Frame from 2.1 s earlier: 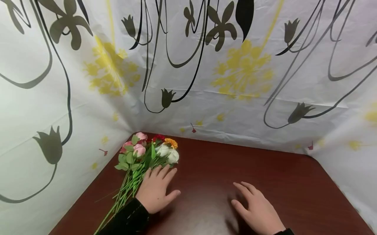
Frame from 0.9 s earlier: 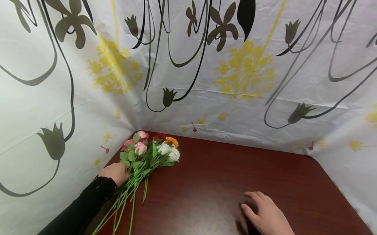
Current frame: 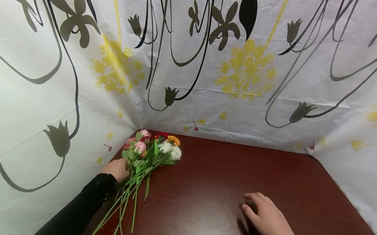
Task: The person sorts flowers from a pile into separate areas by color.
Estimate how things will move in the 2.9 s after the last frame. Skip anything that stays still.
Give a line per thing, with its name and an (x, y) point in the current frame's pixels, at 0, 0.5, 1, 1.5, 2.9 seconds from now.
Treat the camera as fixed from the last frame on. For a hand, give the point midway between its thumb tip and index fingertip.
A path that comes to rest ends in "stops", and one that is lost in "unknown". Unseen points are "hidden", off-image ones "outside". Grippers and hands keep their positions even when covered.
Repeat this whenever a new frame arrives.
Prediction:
red carnation: (161, 136) (161, 136) (155, 128) (165, 116) (229, 147)
left hand: (126, 173) (132, 175) (128, 165) (151, 163) (217, 212)
right hand: (244, 203) (245, 205) (246, 206) (236, 195) (220, 187)

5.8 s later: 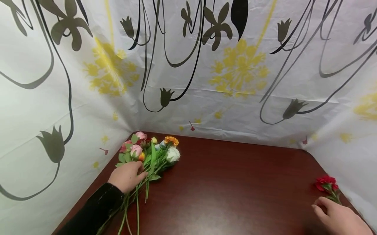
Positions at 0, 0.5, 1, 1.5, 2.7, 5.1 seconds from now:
orange carnation: (171, 141) (171, 141) (170, 140) (178, 140) (225, 149) (301, 194)
left hand: (146, 176) (150, 185) (151, 183) (161, 175) (221, 205) (165, 190)
right hand: (319, 215) (301, 212) (295, 211) (283, 203) (223, 176) (323, 229)

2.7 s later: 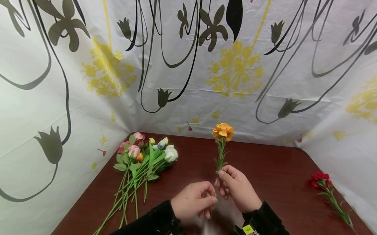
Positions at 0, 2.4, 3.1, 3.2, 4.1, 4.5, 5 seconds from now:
orange carnation: (222, 147) (296, 191) stops
pink rose: (134, 153) (134, 153) (134, 153) (134, 153) (130, 151) (127, 145) (135, 138)
left hand: (219, 202) (164, 189) (141, 172) (134, 170) (121, 178) (121, 171) (134, 163)
right hand: (220, 174) (317, 223) (286, 205) (284, 205) (279, 209) (277, 208) (272, 203)

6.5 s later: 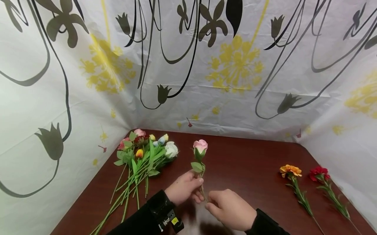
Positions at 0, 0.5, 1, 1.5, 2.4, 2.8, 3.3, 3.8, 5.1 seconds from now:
pink rose: (199, 161) (243, 163) (255, 171) (249, 172) stops
small white rose: hidden hidden hidden hidden hidden hidden (156, 134) (162, 134) (214, 161)
left hand: (205, 181) (187, 179) (178, 183) (175, 184) (142, 180) (140, 183) (142, 171) (160, 168) (200, 178)
right hand: (212, 209) (251, 201) (262, 207) (255, 207) (264, 194) (263, 195) (262, 195) (252, 192) (224, 194)

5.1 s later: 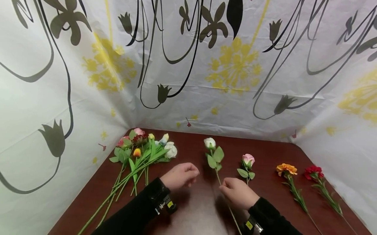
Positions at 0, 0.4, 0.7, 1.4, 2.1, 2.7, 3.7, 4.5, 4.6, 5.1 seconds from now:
small white rose: (214, 159) (220, 167) stops
white tulip: hidden hidden hidden hidden hidden hidden (186, 146) (214, 170) (213, 172) (209, 176)
left hand: (200, 176) (189, 182) (184, 185) (170, 183) (141, 171) (140, 169) (189, 174) (209, 184) (206, 183) (196, 183)
right hand: (224, 192) (228, 201) (226, 206) (228, 202) (233, 198) (231, 198) (216, 187) (230, 203) (230, 205) (228, 207)

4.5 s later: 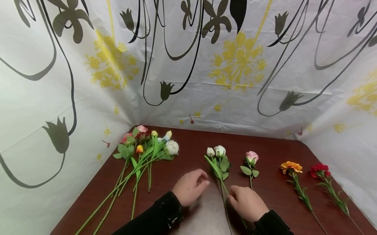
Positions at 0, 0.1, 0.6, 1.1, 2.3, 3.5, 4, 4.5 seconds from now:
white tulip: (216, 168) (214, 169) (211, 173) stops
large white peony: (171, 148) (171, 148) (171, 148) (171, 148) (176, 143) (170, 112) (168, 117) (197, 137)
left hand: (211, 182) (208, 181) (198, 181) (176, 172) (149, 163) (175, 147) (189, 147) (198, 165)
right hand: (232, 201) (232, 203) (230, 204) (238, 196) (240, 196) (228, 191) (213, 200) (234, 203)

